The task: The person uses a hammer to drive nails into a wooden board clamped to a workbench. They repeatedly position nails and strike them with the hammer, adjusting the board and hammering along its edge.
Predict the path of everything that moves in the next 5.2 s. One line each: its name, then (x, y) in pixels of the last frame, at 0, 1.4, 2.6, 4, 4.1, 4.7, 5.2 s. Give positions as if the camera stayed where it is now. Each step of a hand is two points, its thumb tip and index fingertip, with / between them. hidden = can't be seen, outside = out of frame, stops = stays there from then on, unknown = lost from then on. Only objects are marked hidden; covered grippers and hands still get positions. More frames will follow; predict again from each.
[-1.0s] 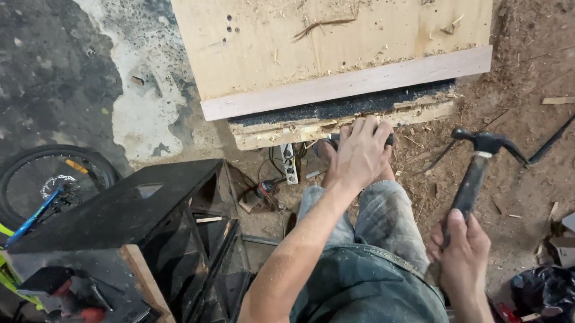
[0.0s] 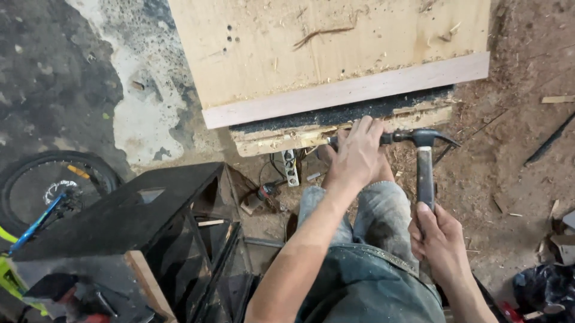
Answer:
claw hammer with black handle: (425, 187) (421, 179) (414, 172) (424, 172) (410, 169) (416, 180) (450, 206)
chisel with black handle: (354, 140) (353, 136) (348, 131) (345, 136) (344, 133) (336, 138) (332, 140)
left hand: (385, 143)/(388, 128) (376, 138)/(381, 120) (376, 138)/(378, 122) (366, 135)/(371, 117) (366, 136)/(373, 117) (353, 138)/(367, 120) (339, 147)/(364, 135)
right hand: (423, 200)/(423, 221) (424, 191)/(418, 206) (424, 185)/(423, 205) (411, 185)/(403, 200) (419, 184)/(409, 197) (404, 194)/(394, 207) (444, 220)/(432, 236)

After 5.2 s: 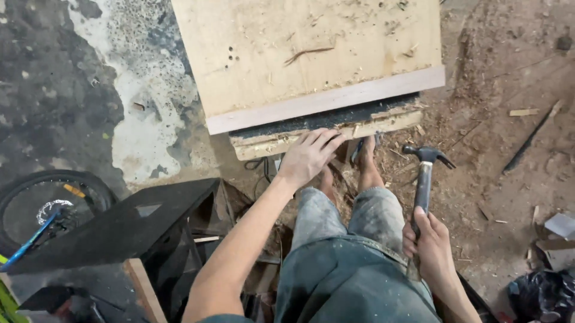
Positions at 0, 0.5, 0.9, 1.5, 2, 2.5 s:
claw hammer with black handle: (422, 195) (461, 209) (510, 216) outside outside (511, 41)
chisel with black handle: (319, 144) (289, 119) (300, 164) (315, 153) (304, 161) (299, 154)
left hand: (325, 150)/(345, 137) (304, 119)/(301, 100) (310, 133)/(325, 152) (319, 138)/(326, 160) (306, 143)/(318, 159) (298, 134)/(285, 140)
right hand: (418, 208)/(410, 223) (453, 221)/(450, 238) (498, 225)/(489, 243) outside outside (509, 58)/(512, 79)

